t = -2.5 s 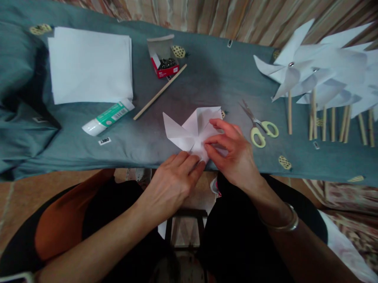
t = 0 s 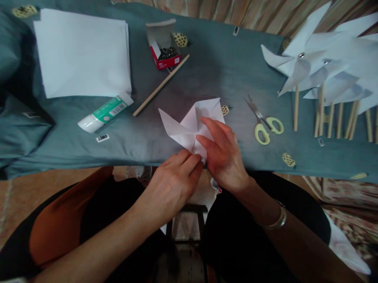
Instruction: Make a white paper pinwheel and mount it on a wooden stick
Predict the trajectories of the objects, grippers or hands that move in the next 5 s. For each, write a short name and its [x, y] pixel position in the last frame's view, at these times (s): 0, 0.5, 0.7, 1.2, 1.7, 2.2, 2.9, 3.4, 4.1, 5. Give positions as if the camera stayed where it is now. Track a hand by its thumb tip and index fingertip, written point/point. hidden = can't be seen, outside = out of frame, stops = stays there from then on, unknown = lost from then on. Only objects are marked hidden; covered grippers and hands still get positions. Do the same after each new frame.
white paper pinwheel: [196, 133] [199, 132] [200, 132] [196, 125] [193, 124] [192, 128] [193, 130] stops
left hand: [201, 173]/[202, 169] [198, 169]/[199, 166] [198, 170]/[199, 167] [162, 135]/[172, 128] [202, 167]/[207, 159] [202, 172]/[209, 159] [197, 167]/[207, 156] [199, 170]/[203, 162] [191, 164]/[203, 154] [195, 170]/[201, 162]
right hand: [203, 144]/[192, 143] [220, 137]/[203, 131] [236, 127]/[222, 114] [235, 153]/[222, 140] [237, 137]/[227, 117] [237, 137]/[225, 118] [227, 152]/[216, 141] [228, 150]/[217, 143] [233, 150]/[219, 142] [206, 140]/[202, 139]

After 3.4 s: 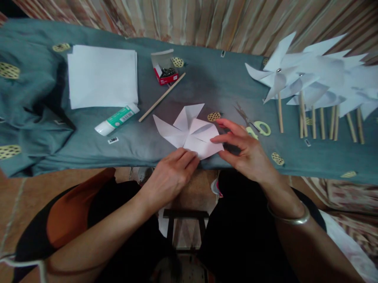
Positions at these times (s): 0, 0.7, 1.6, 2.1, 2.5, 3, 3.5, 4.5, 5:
left hand: [194, 167]/[199, 161] [187, 161]/[197, 153] [190, 166]/[196, 160] [192, 168]/[200, 155] [191, 165]/[198, 156] [191, 166]/[197, 156] [192, 166]/[198, 156] [192, 167]/[197, 157] [160, 136]/[166, 133]
right hand: [219, 150]/[210, 144] [225, 150]/[212, 144] [200, 141]/[197, 141] [200, 140]/[199, 142] [200, 140]/[199, 142] [199, 141]/[196, 143] [199, 140]/[195, 142] [194, 142]/[186, 140] [196, 152]/[188, 141]

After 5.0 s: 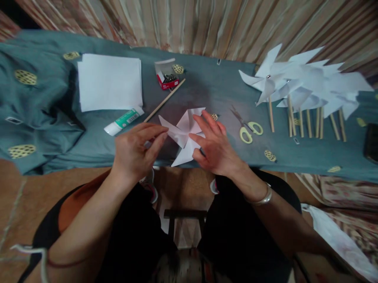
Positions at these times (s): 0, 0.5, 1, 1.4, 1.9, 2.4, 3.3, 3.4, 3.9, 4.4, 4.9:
white paper pinwheel: [188, 135] [188, 136] [187, 132] [186, 132] [193, 127] [207, 124] [217, 123] [222, 127] [224, 128] [227, 131] [224, 128]
left hand: [165, 134]/[170, 133] [170, 154]/[172, 151] [167, 132]/[180, 135] [170, 124]/[186, 123] [207, 131]/[199, 124] [212, 125]/[209, 122] [220, 125]/[212, 115] [225, 128]/[216, 118] [229, 132]/[219, 122] [233, 135]/[223, 125] [229, 130]/[219, 121]
right hand: [196, 150]/[189, 140] [197, 144]/[187, 140] [196, 138]/[186, 139] [195, 140]/[185, 135] [203, 151]/[193, 128] [213, 152]/[206, 127] [233, 135]/[233, 119] [226, 135]/[225, 121] [224, 131]/[221, 126] [226, 130]/[230, 114] [229, 133]/[228, 119]

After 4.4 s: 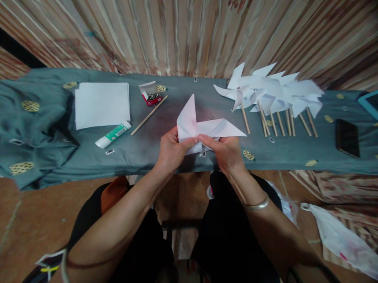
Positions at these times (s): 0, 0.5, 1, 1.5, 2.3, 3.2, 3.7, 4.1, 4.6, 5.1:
white paper pinwheel: [198, 136] [196, 134] [196, 136] [195, 138] [162, 117] [34, 89] [59, 91] [76, 92] [91, 93] [90, 92]
left hand: [202, 139]/[196, 131] [197, 135]/[192, 129] [198, 138]/[192, 134] [197, 140]/[193, 137] [153, 114]/[151, 112] [41, 93]/[31, 92] [62, 94]/[51, 93] [78, 93]/[69, 89] [91, 91]/[82, 88] [92, 93]/[82, 88]
right hand: [197, 136]/[200, 122] [199, 138]/[201, 126] [196, 138]/[196, 132] [195, 140]/[195, 132] [188, 123]/[186, 123] [150, 95]/[150, 98] [149, 95]/[150, 98] [146, 96]/[149, 99] [147, 94]/[146, 97] [143, 90]/[144, 95]

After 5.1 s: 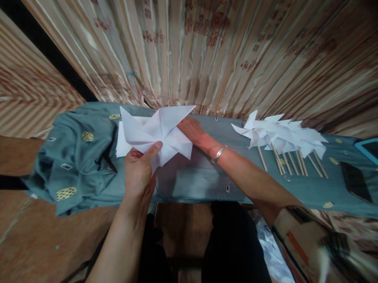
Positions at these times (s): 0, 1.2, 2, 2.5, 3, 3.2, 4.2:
white paper pinwheel: [162, 140] [196, 150] [199, 152] [198, 153] [199, 154] [205, 154] [217, 158]
small metal thumbtack: hidden [220, 166] [215, 170] [217, 168] [219, 174] [232, 167] [218, 161]
left hand: [166, 142]/[156, 136] [196, 152]/[190, 147] [201, 154]/[195, 148] [200, 152]/[194, 148] [201, 155]/[194, 149] [208, 155]/[200, 149] [219, 159]/[212, 152]
right hand: [180, 127]/[177, 129] [222, 168]/[216, 166] [217, 171]/[212, 172] [218, 169]/[216, 168] [220, 175]/[219, 177] [232, 169]/[231, 169] [222, 164]/[218, 164]

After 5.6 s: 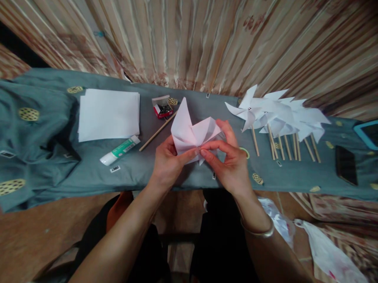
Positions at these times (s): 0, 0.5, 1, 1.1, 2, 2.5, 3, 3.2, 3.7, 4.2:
white paper pinwheel: [198, 146] [196, 145] [194, 145] [194, 145] [191, 145] [189, 144] [190, 148] stops
left hand: [204, 150]/[194, 138] [200, 150]/[191, 137] [197, 150]/[189, 139] [197, 150]/[188, 139] [195, 148]/[188, 141] [193, 148]/[187, 145] stops
right hand: [202, 150]/[201, 151] [198, 150]/[202, 143] [197, 152]/[223, 119] [197, 152]/[227, 119] [192, 151]/[211, 126] [193, 152]/[213, 124] [192, 151]/[212, 124] [192, 152]/[211, 124] [192, 152]/[208, 126] [192, 152]/[204, 126]

